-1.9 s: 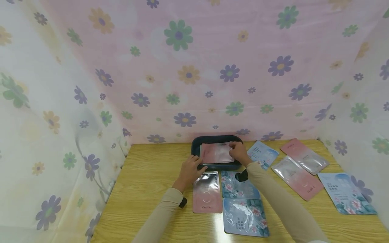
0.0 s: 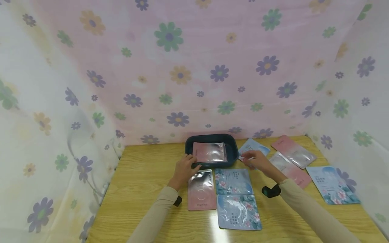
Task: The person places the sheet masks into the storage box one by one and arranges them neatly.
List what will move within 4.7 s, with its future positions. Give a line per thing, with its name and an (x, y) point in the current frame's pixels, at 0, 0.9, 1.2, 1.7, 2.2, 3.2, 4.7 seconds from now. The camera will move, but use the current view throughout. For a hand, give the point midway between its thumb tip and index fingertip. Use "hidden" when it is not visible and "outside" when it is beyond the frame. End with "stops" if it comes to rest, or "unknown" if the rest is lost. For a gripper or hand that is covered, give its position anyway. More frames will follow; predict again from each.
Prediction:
blue floral sheet mask packet: (233, 182) (233, 182) (233, 181) (232, 182) (232, 180) (237, 174) (231, 152)
right hand: (246, 159) (252, 176) (250, 178) (250, 180) (251, 177) (256, 167) (251, 147)

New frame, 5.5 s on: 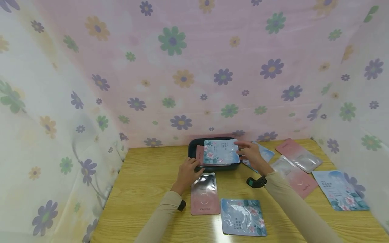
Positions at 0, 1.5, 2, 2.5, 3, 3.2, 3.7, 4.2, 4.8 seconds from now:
blue floral sheet mask packet: (221, 152) (215, 156) stops
right hand: (240, 146) (232, 153) (231, 155) (238, 154) (245, 159) (248, 162) (253, 174) (258, 186) (260, 197)

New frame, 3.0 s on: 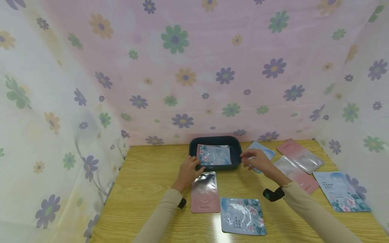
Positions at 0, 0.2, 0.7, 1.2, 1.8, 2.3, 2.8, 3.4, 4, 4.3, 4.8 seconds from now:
blue floral sheet mask packet: (243, 216) (243, 216) (243, 216) (243, 216) (243, 216) (242, 215) (241, 216) (240, 217) (243, 209) (243, 202) (246, 191)
right hand: (246, 158) (249, 162) (254, 173) (259, 185) (260, 197) (259, 206) (258, 211) (256, 212) (258, 202) (260, 195) (265, 186)

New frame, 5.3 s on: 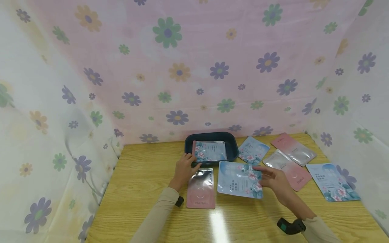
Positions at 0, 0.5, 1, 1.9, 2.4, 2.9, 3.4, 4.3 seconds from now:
blue floral sheet mask packet: (239, 180) (236, 174) (233, 170) (225, 154) (218, 147) (211, 148) stops
right hand: (260, 175) (257, 169) (253, 164) (244, 149) (236, 142) (227, 143) (225, 147) (224, 147)

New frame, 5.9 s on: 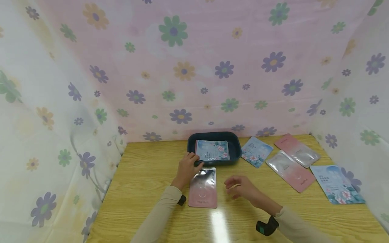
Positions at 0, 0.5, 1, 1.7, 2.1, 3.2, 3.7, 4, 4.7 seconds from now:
pink and silver sheet mask packet: (203, 188) (203, 188) (203, 188) (203, 187) (202, 187) (205, 188) (207, 187) (211, 185) (220, 186)
right hand: (230, 188) (227, 199) (222, 203) (215, 199) (216, 197) (223, 191) (227, 189) (227, 187) (237, 182)

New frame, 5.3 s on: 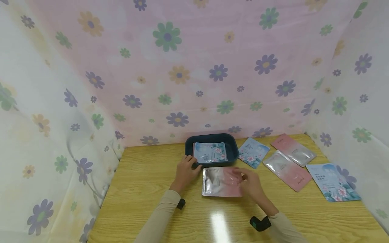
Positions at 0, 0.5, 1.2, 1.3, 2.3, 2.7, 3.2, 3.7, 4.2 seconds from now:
pink and silver sheet mask packet: (222, 182) (228, 169) (226, 148) (226, 147) (215, 145) (213, 146) (212, 149) stops
right hand: (243, 177) (250, 166) (247, 145) (246, 143) (234, 139) (231, 140) (228, 142) (226, 145) (227, 150)

